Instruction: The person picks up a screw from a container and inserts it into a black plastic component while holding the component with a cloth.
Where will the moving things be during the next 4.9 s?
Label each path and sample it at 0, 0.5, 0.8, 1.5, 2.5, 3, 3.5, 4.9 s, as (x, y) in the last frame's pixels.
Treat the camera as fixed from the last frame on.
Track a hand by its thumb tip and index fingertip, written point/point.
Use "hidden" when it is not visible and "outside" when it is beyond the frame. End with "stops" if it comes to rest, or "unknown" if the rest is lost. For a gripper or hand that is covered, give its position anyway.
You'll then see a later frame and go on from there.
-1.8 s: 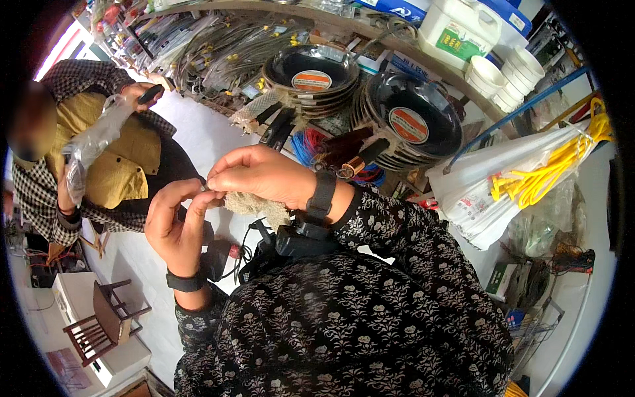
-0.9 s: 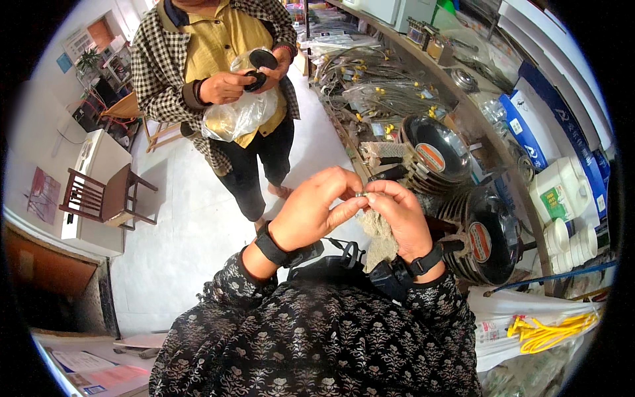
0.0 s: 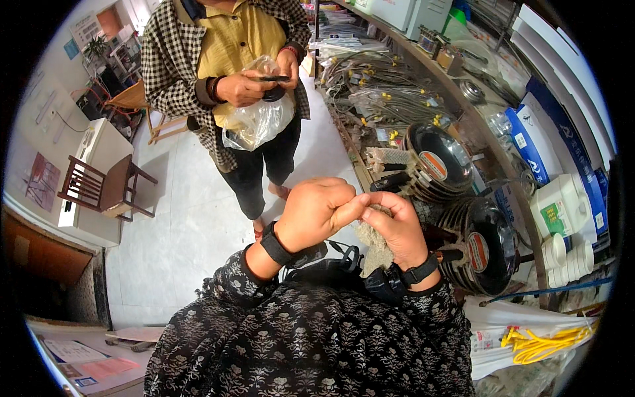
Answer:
beige cloth rag: (375, 248) (373, 247) (377, 246) (380, 247) (391, 247) (401, 252) stops
small metal screw: (365, 201) (362, 201) (364, 205) (368, 202) (385, 205) (405, 211) (403, 215) (401, 215)
left hand: (364, 205)/(346, 208) (363, 209)/(354, 200) (362, 211)/(363, 199) (365, 210)/(365, 200) (360, 211)/(365, 198) (355, 210)/(361, 199) stops
right hand: (362, 211)/(356, 203) (366, 204)/(358, 201) (371, 203)/(362, 201) (373, 207)/(366, 202) (389, 210)/(382, 202) (406, 217)/(400, 205) (405, 220)/(399, 210) (405, 220)/(397, 210)

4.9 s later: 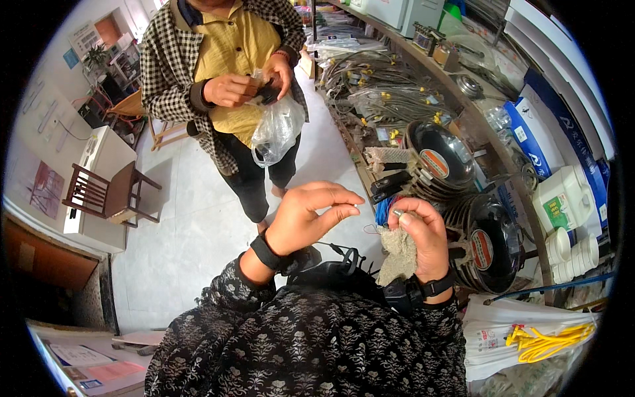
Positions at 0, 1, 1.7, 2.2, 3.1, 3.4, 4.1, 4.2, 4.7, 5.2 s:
beige cloth rag: (397, 255) (406, 261) (403, 259) (404, 255) (380, 244) (380, 245) (384, 245) (384, 245) (385, 249) (380, 249)
small metal screw: (398, 212) (413, 222) (410, 219) (406, 213) (367, 205) (366, 207) (367, 207) (368, 207) (369, 210) (364, 211)
small metal nut: (356, 205) (268, 130) (276, 128) (313, 143) (361, 202) (360, 204) (363, 205) (364, 205) (364, 209) (360, 210)
left hand: (350, 207)/(353, 197) (261, 133)/(268, 128) (271, 134)/(277, 128) (303, 148)/(310, 134) (356, 210)/(361, 197) (357, 215)/(362, 201) unknown
right hand: (401, 218)/(394, 208) (414, 226)/(409, 215) (413, 224)/(407, 213) (409, 218)/(404, 207) (369, 213)/(371, 205) (368, 214)/(369, 206) (372, 214)/(374, 207) (372, 214)/(373, 207) stops

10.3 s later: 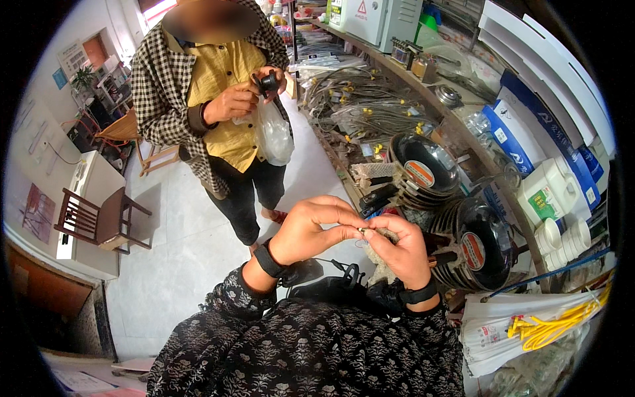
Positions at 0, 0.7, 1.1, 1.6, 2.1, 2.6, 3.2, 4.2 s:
small metal screw: (363, 230) (364, 231) (362, 229) (360, 227) (375, 231) (374, 226) (374, 227) (376, 234)
left hand: (358, 235)/(364, 224) (359, 235)/(366, 224) (355, 234)/(364, 228) (354, 234)/(357, 221) (366, 235)/(372, 226) (367, 231)/(373, 221) (365, 225)/(376, 221) (368, 240)/(373, 230)
right hand: (367, 234)/(367, 227) (367, 234)/(367, 227) (365, 236)/(364, 229) (364, 234)/(362, 228) (376, 233)/(375, 225) (379, 230)/(378, 221) (376, 231)/(378, 223) (379, 239)/(380, 230)

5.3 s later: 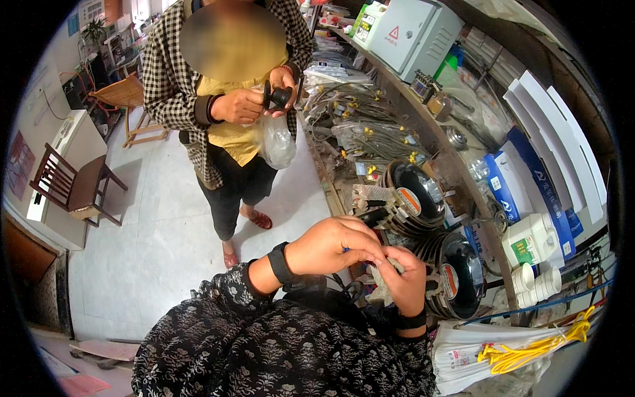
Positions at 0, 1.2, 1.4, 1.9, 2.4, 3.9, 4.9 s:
beige cloth rag: (380, 287) (396, 297) (401, 301) (408, 307) (412, 309) (404, 302) (398, 298)
small metal screw: hidden (393, 262) (396, 266) (409, 273) (413, 273) hidden hidden
small metal nut: hidden (391, 261) (395, 266) (407, 272) (412, 272) hidden hidden
left hand: (373, 259)/(381, 257) (385, 269)/(395, 253) (392, 274)/(402, 258) (401, 277)/(410, 263) (404, 275)/(411, 268) (408, 275)/(415, 269) (399, 273)/(408, 268)
right hand: (378, 260)/(380, 253) (394, 270)/(395, 262) (399, 274)/(400, 266) (408, 280)/(409, 271) (411, 280)/(414, 271) (412, 273)/(412, 266) (404, 272)/(404, 265)

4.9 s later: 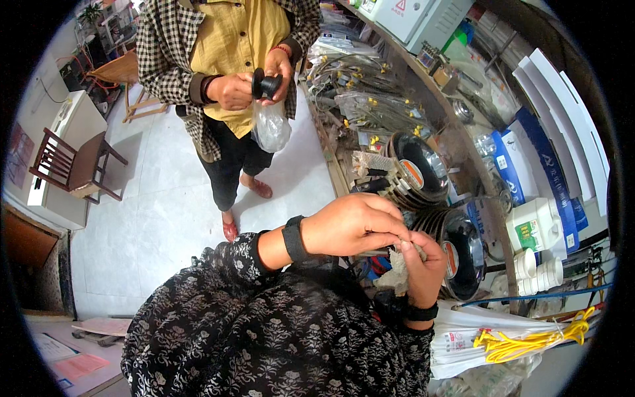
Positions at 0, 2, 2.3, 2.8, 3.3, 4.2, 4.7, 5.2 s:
beige cloth rag: (395, 272) (380, 270) (383, 266) (390, 229) (377, 207) (505, 248) (478, 223) (434, 188)
small metal screw: hidden (384, 235) (386, 233) (388, 193) (369, 178) hidden hidden hidden
small metal nut: hidden (381, 235) (383, 233) (386, 193) hidden hidden hidden hidden
left hand: (397, 244)/(407, 238) (375, 240)/(386, 229) (378, 239)/(388, 228) (383, 201)/(392, 183) (360, 181)/(368, 168) (358, 175)/(364, 171) (373, 190)/(385, 185) (268, 86)/(276, 64)
right hand: (403, 244)/(402, 237) (384, 239)/(379, 232) (385, 238)/(382, 230) (388, 198)/(383, 193) (370, 183)/(364, 178) (525, 225)/(522, 218) (535, 244)/(540, 243) (435, 160)/(424, 147)

